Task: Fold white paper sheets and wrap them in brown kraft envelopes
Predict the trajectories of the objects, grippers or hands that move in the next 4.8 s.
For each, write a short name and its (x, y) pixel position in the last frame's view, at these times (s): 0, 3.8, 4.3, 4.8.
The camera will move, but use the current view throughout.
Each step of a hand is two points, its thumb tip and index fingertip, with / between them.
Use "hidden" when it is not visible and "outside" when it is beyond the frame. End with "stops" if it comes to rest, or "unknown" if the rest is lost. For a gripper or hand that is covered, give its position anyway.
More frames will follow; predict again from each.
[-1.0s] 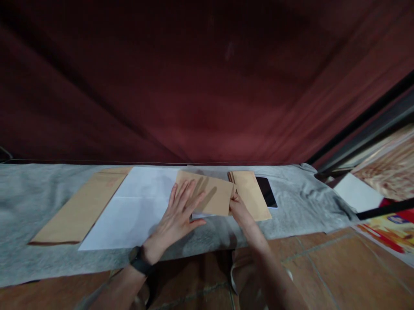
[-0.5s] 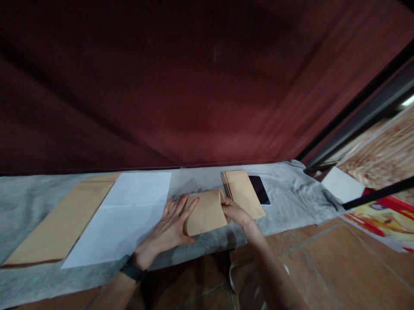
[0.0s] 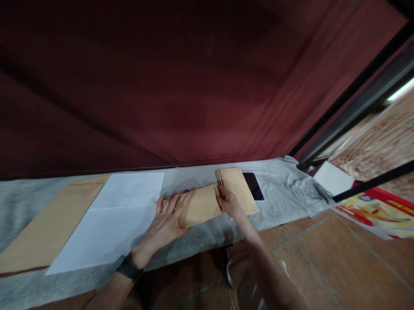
small brown kraft envelope: (195, 207) (195, 219) (176, 205) (169, 200)
left hand: (186, 225)/(188, 195) (165, 191)/(171, 185) (140, 190)/(146, 191) (139, 188)/(144, 191)

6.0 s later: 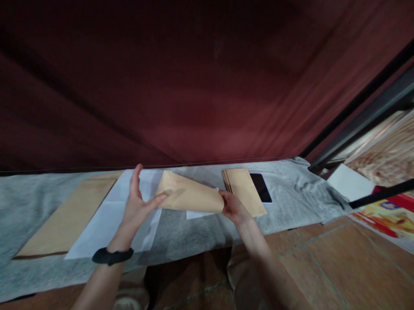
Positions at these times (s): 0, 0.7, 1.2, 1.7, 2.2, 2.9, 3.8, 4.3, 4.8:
small brown kraft envelope: (188, 194) (187, 211) (179, 203) (179, 204) (179, 204) (179, 205) (190, 201) (191, 203) (193, 203)
folded white paper: (197, 214) (197, 214) (207, 205) (207, 204) (218, 188) (220, 194) (215, 191) stops
left hand: (166, 196)/(148, 172) (187, 225)/(195, 199) (179, 216)/(180, 187) (179, 216)/(180, 189) (179, 217)/(179, 188) (181, 217)/(180, 187) (190, 216)/(189, 186) (194, 217)/(193, 188) (195, 216)/(194, 188)
right hand: (215, 194)/(215, 193) (206, 196)/(208, 199) (216, 191)/(217, 187) (214, 200)/(218, 195) (230, 186)/(228, 182) (233, 187)/(229, 186) (216, 192)/(216, 200) (210, 198)/(211, 206) (210, 198)/(211, 204)

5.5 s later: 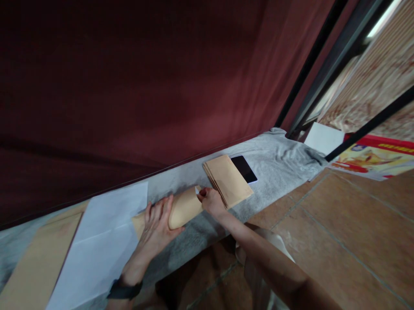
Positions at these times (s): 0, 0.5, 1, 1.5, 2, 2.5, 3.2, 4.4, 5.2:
small brown kraft envelope: (175, 211) (176, 209) (173, 187) (163, 195) (163, 196) (171, 201) (181, 214) (177, 211) (181, 210)
left hand: (183, 223)/(171, 196) (181, 221)/(171, 196) (166, 207)/(156, 202) (185, 210)/(180, 211) (180, 214)/(176, 210) (177, 220)/(172, 214) (182, 237)/(179, 229) (180, 227)/(180, 234) (180, 218)/(184, 207)
right hand: (196, 197)/(198, 198) (195, 197)/(200, 197) (199, 191)/(202, 191) (189, 199)/(193, 199) (191, 200)/(191, 199) (192, 206)/(194, 206) (187, 207)/(182, 195) (172, 230)/(168, 218) (178, 248)/(172, 235)

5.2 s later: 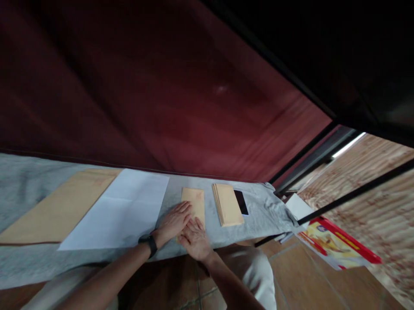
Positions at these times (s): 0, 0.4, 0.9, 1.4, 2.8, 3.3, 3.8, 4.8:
small brown kraft envelope: (193, 210) (195, 215) (195, 215) (195, 215) (193, 211) (193, 213) (203, 199) (186, 214)
left hand: (188, 216)/(192, 210) (202, 201)/(204, 193) (203, 211)/(206, 202) (196, 241)/(201, 226) unknown
right hand: (179, 239)/(178, 227) (182, 242)/(178, 227) (185, 244)/(180, 231) (194, 261)/(188, 243) (191, 233)/(191, 219) (186, 245)/(191, 222) (217, 217)/(212, 212) (198, 212)/(194, 206)

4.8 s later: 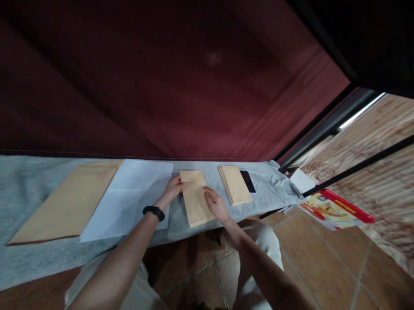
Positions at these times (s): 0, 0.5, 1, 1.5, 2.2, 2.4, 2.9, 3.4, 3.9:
left hand: (190, 184)/(189, 179) (195, 191)/(197, 182) (207, 214)/(210, 201) (207, 221)/(215, 212) (202, 234)/(213, 220) (206, 231)/(212, 221) (199, 188)/(198, 177) (203, 188)/(206, 179) (206, 206)/(210, 195)
right hand: (207, 194)/(202, 189) (200, 184)/(196, 179) (200, 188)/(196, 181) (209, 205)/(202, 199) (206, 208)/(202, 199) (206, 209)/(201, 199) (205, 210)/(202, 198) (206, 210)/(202, 199) (214, 207)/(207, 205)

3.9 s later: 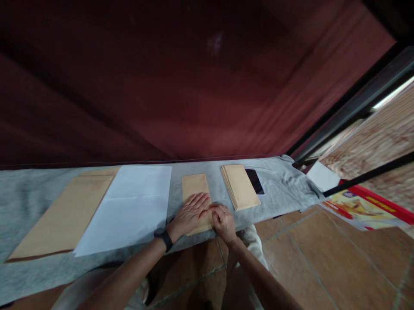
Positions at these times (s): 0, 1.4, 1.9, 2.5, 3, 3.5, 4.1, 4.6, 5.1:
small brown kraft envelope: (197, 200) (197, 200) (196, 204) (198, 201) (201, 174) (195, 194) stops
left hand: (206, 213)/(211, 200) (208, 256)/(221, 236) (187, 203)/(187, 197) (192, 206)/(192, 201) (188, 195)/(190, 194) (192, 200)/(190, 193) (187, 197)/(185, 187) (199, 205)/(198, 191) (206, 219)/(203, 202)
right hand: (215, 213)/(207, 211) (199, 210)/(193, 201) (213, 218)/(213, 206) (212, 207)/(212, 205) (216, 198)/(212, 191) (192, 222)/(187, 209) (204, 206)/(201, 195) (203, 189)/(200, 181) (188, 188)/(184, 178)

